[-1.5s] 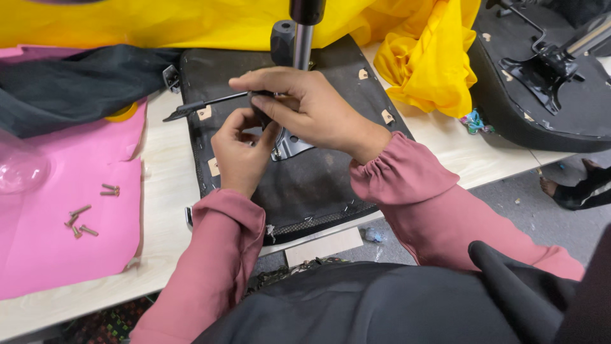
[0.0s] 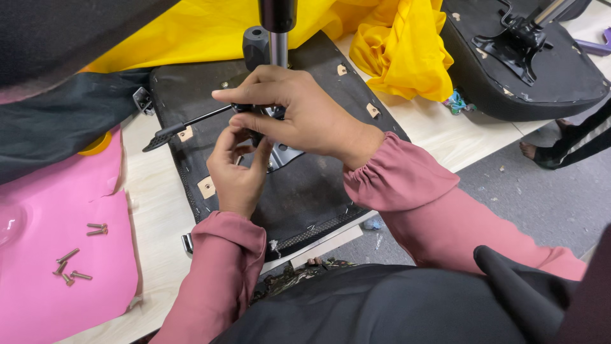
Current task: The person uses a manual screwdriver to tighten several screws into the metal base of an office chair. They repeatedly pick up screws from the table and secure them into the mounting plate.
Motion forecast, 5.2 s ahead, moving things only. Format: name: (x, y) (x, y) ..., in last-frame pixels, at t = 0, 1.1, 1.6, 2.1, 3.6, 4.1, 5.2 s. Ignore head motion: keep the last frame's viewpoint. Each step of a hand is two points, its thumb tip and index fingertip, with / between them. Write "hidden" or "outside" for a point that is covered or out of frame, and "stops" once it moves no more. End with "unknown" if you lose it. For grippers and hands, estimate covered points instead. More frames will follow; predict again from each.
left hand: (269, 137)/(253, 122) (266, 129)/(242, 123) (259, 136)/(248, 125) (275, 139)/(253, 118) (257, 130)/(256, 113) (273, 133)/(242, 133) (269, 143)/(250, 115)
right hand: (240, 126)/(219, 96) (239, 126)/(219, 103) (238, 135)/(224, 111) (244, 133)/(216, 104) (245, 120)/(219, 89) (245, 133)/(224, 101) (246, 122)/(228, 98)

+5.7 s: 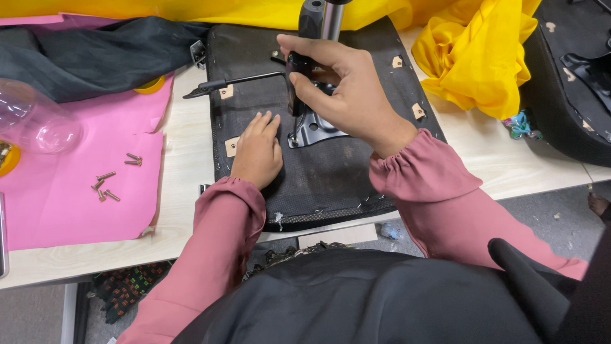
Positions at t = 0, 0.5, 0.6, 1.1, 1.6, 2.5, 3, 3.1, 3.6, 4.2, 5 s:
black-handled screwdriver: (296, 86) (294, 86) (296, 86) (280, 90) (288, 87) (291, 90) (291, 87) (288, 86) (301, 84) (293, 86) (291, 94)
left hand: (276, 139)/(277, 114) (264, 142)/(271, 135) (257, 134)/(264, 126) (287, 98)/(279, 69) (298, 96)/(288, 80) (298, 101)/(284, 85) (298, 98)/(294, 81) (291, 94)/(293, 80) (306, 103)/(286, 88) (300, 97)/(286, 93) (303, 97)/(287, 84)
right hand: (290, 78)/(281, 41) (287, 77)/(273, 42) (289, 78)/(275, 38) (266, 97)/(258, 61) (286, 78)/(274, 48) (283, 81)/(268, 57) (273, 81)/(269, 44) (282, 80)/(269, 43) (286, 84)/(289, 48) (285, 72)/(276, 43) (281, 79)/(260, 57)

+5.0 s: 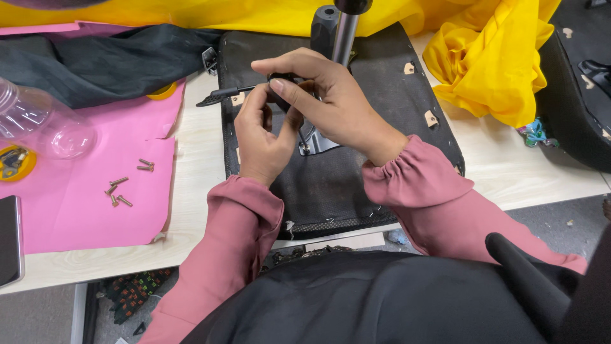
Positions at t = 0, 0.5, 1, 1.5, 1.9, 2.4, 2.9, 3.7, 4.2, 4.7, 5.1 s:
black-handled screwdriver: (288, 102) (289, 103) (289, 95) (294, 90) (293, 92) (296, 94) (297, 90) (289, 98) (293, 96) (280, 107) (284, 103)
left hand: (301, 105)/(285, 93) (304, 106)/(281, 87) (300, 93)/(280, 78) (302, 94)/(287, 86) (300, 102)/(292, 82) (307, 105)/(295, 81) (308, 104)/(280, 83) (304, 114)/(287, 96) (301, 106)/(301, 92) (300, 115)/(274, 96) (294, 111)/(293, 103)
right hand: (277, 89)/(256, 68) (268, 96)/(265, 80) (280, 78)/(265, 56) (282, 76)/(281, 50) (290, 82)/(277, 60) (283, 90)/(289, 61) (289, 87)/(288, 59) (273, 103)/(268, 69) (287, 95)/(276, 63) (261, 123)/(248, 82) (272, 99)/(258, 63)

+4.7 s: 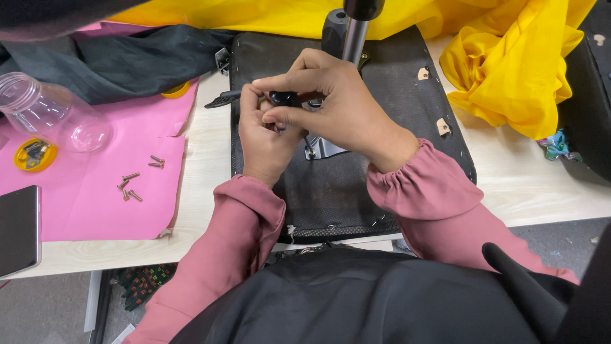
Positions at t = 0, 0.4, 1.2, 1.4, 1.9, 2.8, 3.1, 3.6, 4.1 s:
black-handled screwdriver: (290, 108) (295, 104) (302, 102) (302, 101) (301, 99) (299, 95) (299, 98) (302, 97) (307, 96)
left hand: (310, 116)/(285, 97) (304, 113)/(303, 105) (308, 111)/(304, 88) (305, 109)/(304, 87) (316, 106)/(293, 82) (309, 102)/(297, 77) (314, 106)/(289, 77) (313, 107)/(304, 83) (310, 109)/(306, 96)
right hand: (271, 123)/(260, 82) (283, 100)/(271, 65) (295, 92)/(284, 66) (296, 89)/(284, 63) (290, 95)/(290, 66) (303, 83)/(289, 54) (284, 97)/(280, 68) (293, 88)/(286, 63) (289, 95)/(307, 70)

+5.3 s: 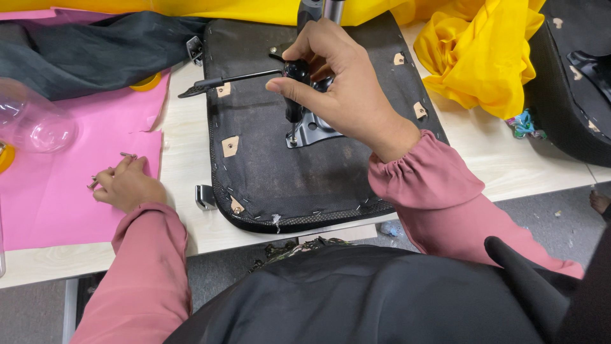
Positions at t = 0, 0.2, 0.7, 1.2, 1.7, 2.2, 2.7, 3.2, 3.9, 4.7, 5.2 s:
black-handled screwdriver: (295, 93) (296, 94) (297, 95) (296, 94) (291, 94) (292, 88) (311, 88) (289, 79) (279, 85) (288, 87) (304, 82)
bunch of loose metal screws: (108, 173) (119, 168) (113, 172) (117, 158) (117, 165) stops
left hand: (141, 169)/(144, 161) (150, 173)/(108, 157) (149, 172)/(91, 177) (159, 158)/(106, 161) (207, 138)/(203, 121) (300, 107)/(283, 91) (312, 116)/(308, 98) (295, 98)/(300, 89) (292, 99)/(286, 95) (293, 98)/(296, 85) (302, 141)/(289, 128)
right hand: (274, 88)/(295, 61) (274, 90)/(296, 61) (276, 92)/(296, 65) (277, 92)/(295, 62) (267, 93)/(286, 62) (273, 87)/(291, 58) (279, 68)/(284, 62) (280, 85)/(276, 23) (269, 71)/(244, 38) (281, 77)/(260, 43) (285, 68)/(277, 44)

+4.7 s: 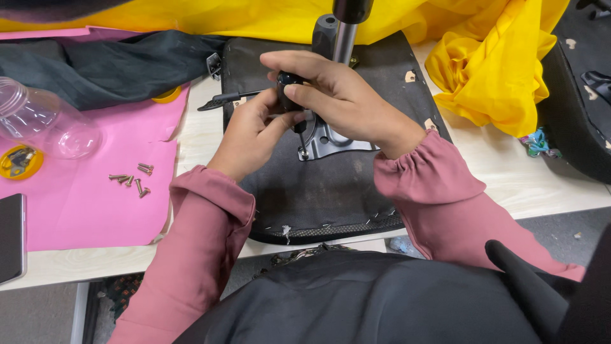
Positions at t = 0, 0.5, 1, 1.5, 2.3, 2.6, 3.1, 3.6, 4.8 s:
black-handled screwdriver: (293, 101) (309, 97) (302, 99) (303, 91) (315, 108) (308, 127) (315, 116) (311, 110) (307, 106)
single metal screw: (305, 155) (305, 155) (297, 147) (292, 148) (293, 149) (287, 149) (287, 151) (287, 152) (295, 151)
left hand: (298, 111)/(301, 99) (307, 153)/(295, 139) (305, 154)/(299, 143) (311, 154)/(302, 147) (307, 152)/(302, 144) (306, 151)/(300, 145) (307, 151)/(296, 150) (304, 152)/(298, 150) (309, 154)/(303, 148)
right hand: (287, 92)/(267, 61) (290, 84)/(284, 61) (274, 91)/(281, 61) (291, 84)/(294, 40) (303, 112)/(295, 87) (297, 136)/(286, 108) (309, 124)/(295, 99) (304, 115)/(287, 92) (291, 112)/(293, 96)

